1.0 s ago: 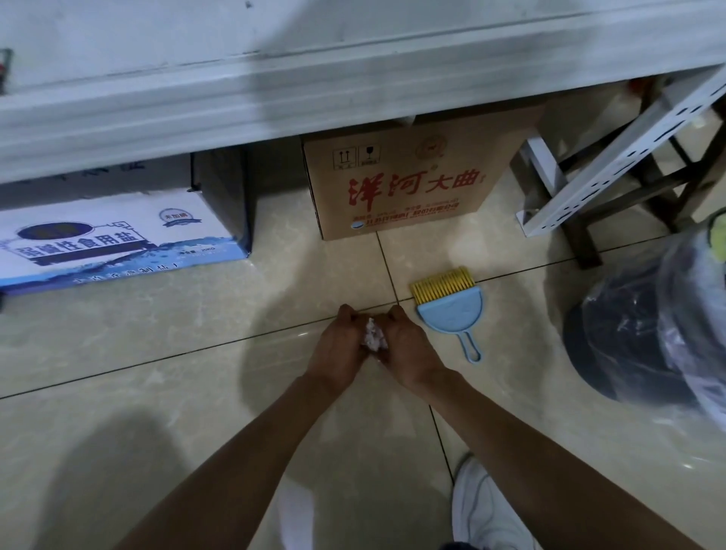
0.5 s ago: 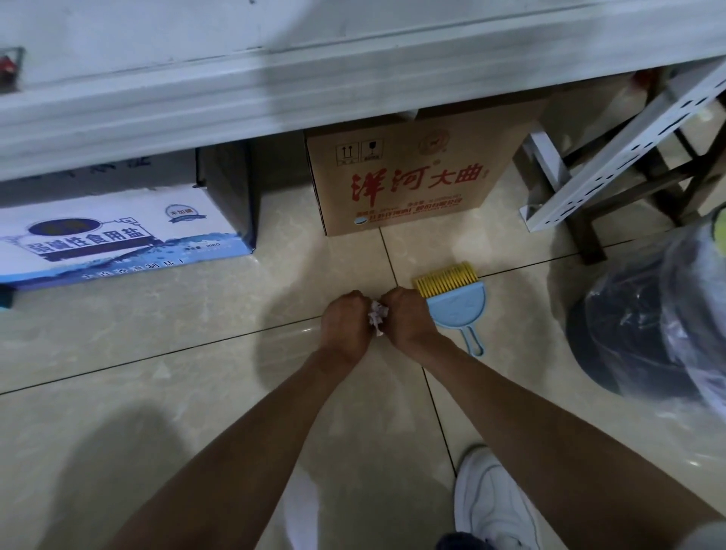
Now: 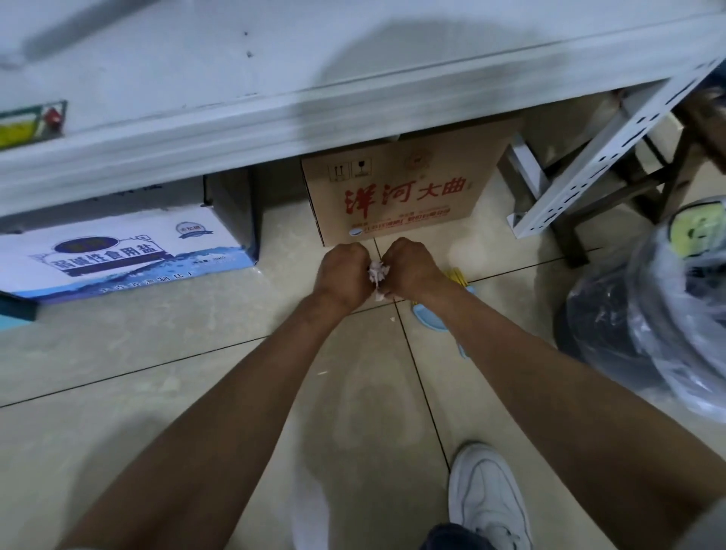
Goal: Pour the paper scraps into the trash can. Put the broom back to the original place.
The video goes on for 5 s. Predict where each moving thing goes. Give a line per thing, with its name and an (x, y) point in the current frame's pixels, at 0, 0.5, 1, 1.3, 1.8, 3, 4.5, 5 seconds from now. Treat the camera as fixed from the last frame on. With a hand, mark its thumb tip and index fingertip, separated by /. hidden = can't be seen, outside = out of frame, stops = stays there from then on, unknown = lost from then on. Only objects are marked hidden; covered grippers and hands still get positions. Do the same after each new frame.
bunch of white paper scraps: (378, 276) (510, 239) outside (698, 329) stops
left hand: (370, 280)/(364, 274) (525, 238)/(509, 229) outside outside outside (400, 355)/(391, 307) (372, 311)/(366, 316) (394, 284)/(395, 294)
right hand: (373, 290)/(385, 266) (521, 266)/(532, 250) outside outside outside (422, 337)/(418, 329) (457, 333)/(474, 335) (452, 333)/(453, 340)

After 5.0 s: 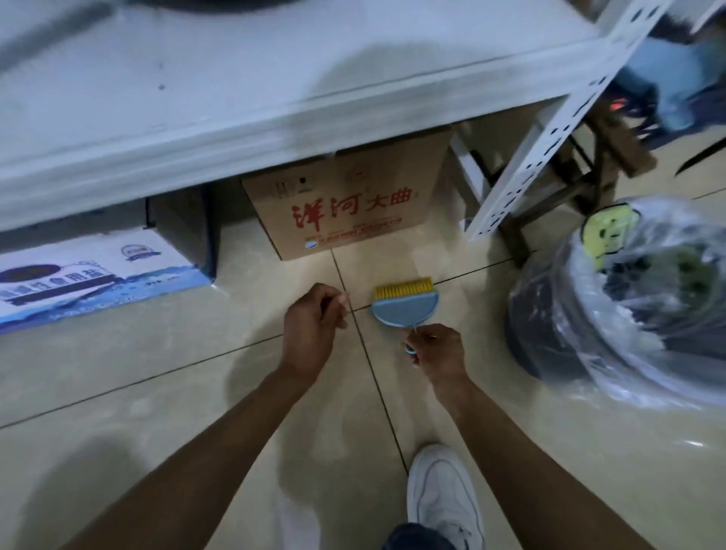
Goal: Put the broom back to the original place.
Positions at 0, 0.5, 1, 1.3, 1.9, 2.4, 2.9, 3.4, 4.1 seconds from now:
small blue hand broom with yellow bristles: (405, 305) (452, 286) (521, 271) (698, 234) outside (685, 56) (681, 63) (667, 57) (661, 64)
left hand: (340, 294)/(342, 304) outside/(697, 257) (701, 280)/(714, 259) outside outside (683, 97)/(686, 85) (656, 108)/(665, 99) (663, 106)/(670, 98) (660, 119)/(668, 101)
right hand: (404, 338)/(403, 345) (464, 352)/(476, 351) (548, 342)/(539, 335) (666, 290)/(676, 314) outside (690, 95)/(676, 101) (680, 105)/(672, 121) (690, 106)/(669, 103) (698, 116)/(688, 90)

